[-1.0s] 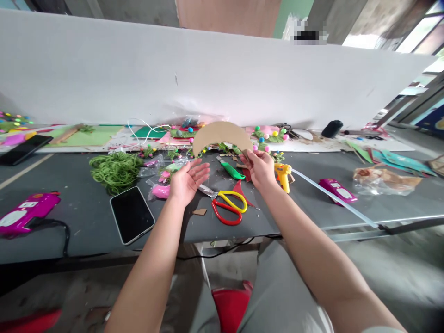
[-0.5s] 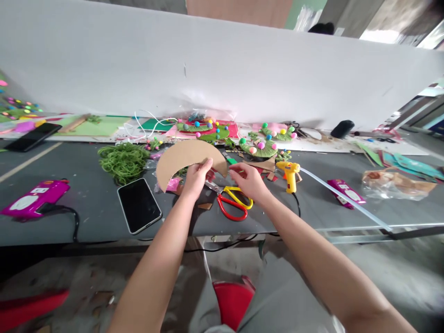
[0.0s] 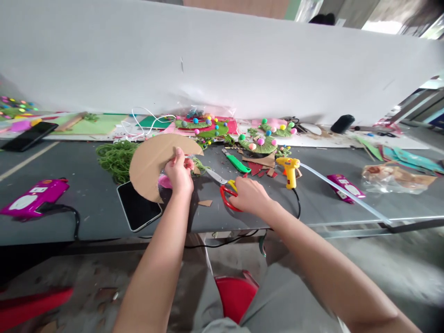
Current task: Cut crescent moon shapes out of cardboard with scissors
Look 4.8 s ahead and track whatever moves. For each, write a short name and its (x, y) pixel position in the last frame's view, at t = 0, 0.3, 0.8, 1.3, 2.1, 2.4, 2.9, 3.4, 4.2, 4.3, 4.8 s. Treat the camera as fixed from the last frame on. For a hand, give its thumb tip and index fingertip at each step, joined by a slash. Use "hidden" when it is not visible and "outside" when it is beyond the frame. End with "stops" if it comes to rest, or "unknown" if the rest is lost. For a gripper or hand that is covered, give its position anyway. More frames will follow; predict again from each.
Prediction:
brown cardboard crescent: (154, 157) (161, 153) (165, 152) (164, 151) (165, 152) (164, 151) (165, 151) (166, 151) (200, 133) stops
red and yellow scissors: (226, 187) (231, 175) (220, 181) (219, 181) (220, 181) (220, 181) (221, 181) (221, 181) (246, 169) stops
left hand: (182, 143)/(186, 158) (178, 142)/(184, 154) (183, 144)/(187, 152) (183, 144)/(187, 152) (186, 144)/(188, 153) (183, 143)/(187, 153) (185, 144)/(187, 154) (189, 144)/(188, 154) (227, 132)/(222, 136) (227, 133)/(222, 137) (229, 136)/(224, 140)
right hand: (237, 197)/(237, 191) (224, 182)/(236, 182) (208, 183)/(222, 187) (209, 181)/(220, 187) (210, 181)/(222, 188) (211, 180)/(222, 188) (211, 180)/(222, 188) (209, 182)/(222, 188) (237, 166)/(244, 180) (237, 168)/(243, 181) (238, 166)/(247, 179)

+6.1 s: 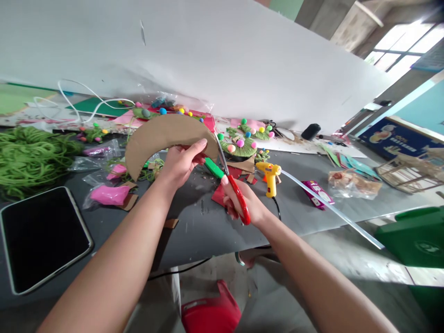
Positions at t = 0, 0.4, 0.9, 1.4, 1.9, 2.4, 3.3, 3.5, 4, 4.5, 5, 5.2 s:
left hand: (207, 140)/(202, 143) (208, 141)/(203, 145) (207, 141)/(203, 145) (208, 143)/(204, 146) (205, 142)/(202, 145) (206, 144)/(200, 148) (206, 146)/(200, 151) (208, 148)/(202, 153) stops

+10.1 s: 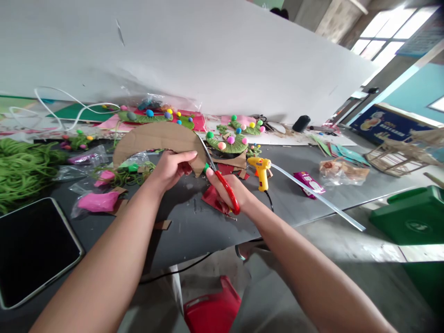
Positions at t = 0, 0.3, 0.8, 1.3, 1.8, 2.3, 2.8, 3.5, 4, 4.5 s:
brown cardboard crescent: (161, 135) (160, 133) (154, 132) (149, 132) (152, 133) (151, 133) (153, 133) (148, 134) (145, 134) (150, 135)
left hand: (199, 155)/(196, 156) (196, 152)/(193, 151) (193, 147)/(189, 148) (193, 142)/(187, 145) (194, 144)/(189, 146) (189, 142)/(186, 144) (194, 146)/(191, 149) (190, 137)/(184, 140) stops

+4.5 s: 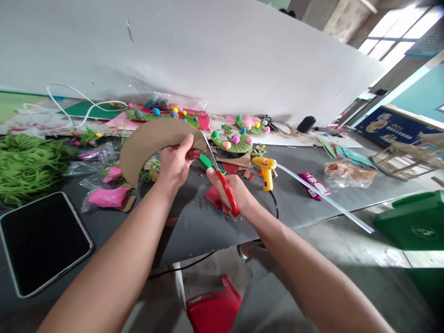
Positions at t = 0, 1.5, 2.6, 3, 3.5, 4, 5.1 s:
brown cardboard crescent: (158, 133) (163, 136) (174, 134) stops
red and yellow scissors: (219, 174) (224, 175) (232, 173) stops
left hand: (196, 135)/(191, 141) (202, 139)/(196, 145) (212, 148)/(207, 154) (213, 148)/(208, 154) (210, 148)/(207, 151) stops
right hand: (203, 174)/(224, 195) (211, 172)/(228, 193) (220, 171)/(232, 191) (218, 174)/(233, 191) (214, 176)/(235, 192) (222, 169)/(234, 191) (213, 174)/(234, 195)

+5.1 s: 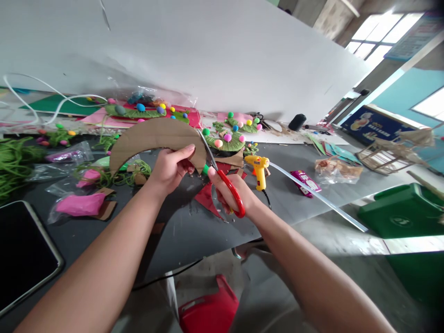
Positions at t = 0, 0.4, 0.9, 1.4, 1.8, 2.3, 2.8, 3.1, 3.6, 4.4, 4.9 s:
brown cardboard crescent: (160, 133) (157, 132) (128, 107) (129, 104) (134, 110) (133, 110) (141, 111) (149, 112) (201, 135) (220, 156) (220, 157)
red and yellow scissors: (221, 173) (222, 168) (211, 180) (177, 190) (197, 189) (226, 188) (226, 201) (228, 194) (198, 202) stops
left hand: (198, 148)/(195, 151) (197, 147)/(195, 149) (168, 125)/(154, 123) (165, 121)/(168, 115) (153, 114)/(167, 117) (155, 117)/(157, 117) (158, 116)/(162, 118) (175, 130)/(176, 130) (207, 163)/(204, 164) (208, 161)/(208, 166) (208, 166)/(209, 172)
right hand: (203, 175)/(226, 197) (208, 170)/(227, 187) (211, 190)/(224, 190) (177, 198)/(188, 204) (202, 199)/(209, 193) (224, 198)/(231, 192) (229, 211)/(233, 202) (228, 206)/(234, 196) (204, 196)/(206, 200) (227, 168)/(231, 168) (228, 170)/(231, 169)

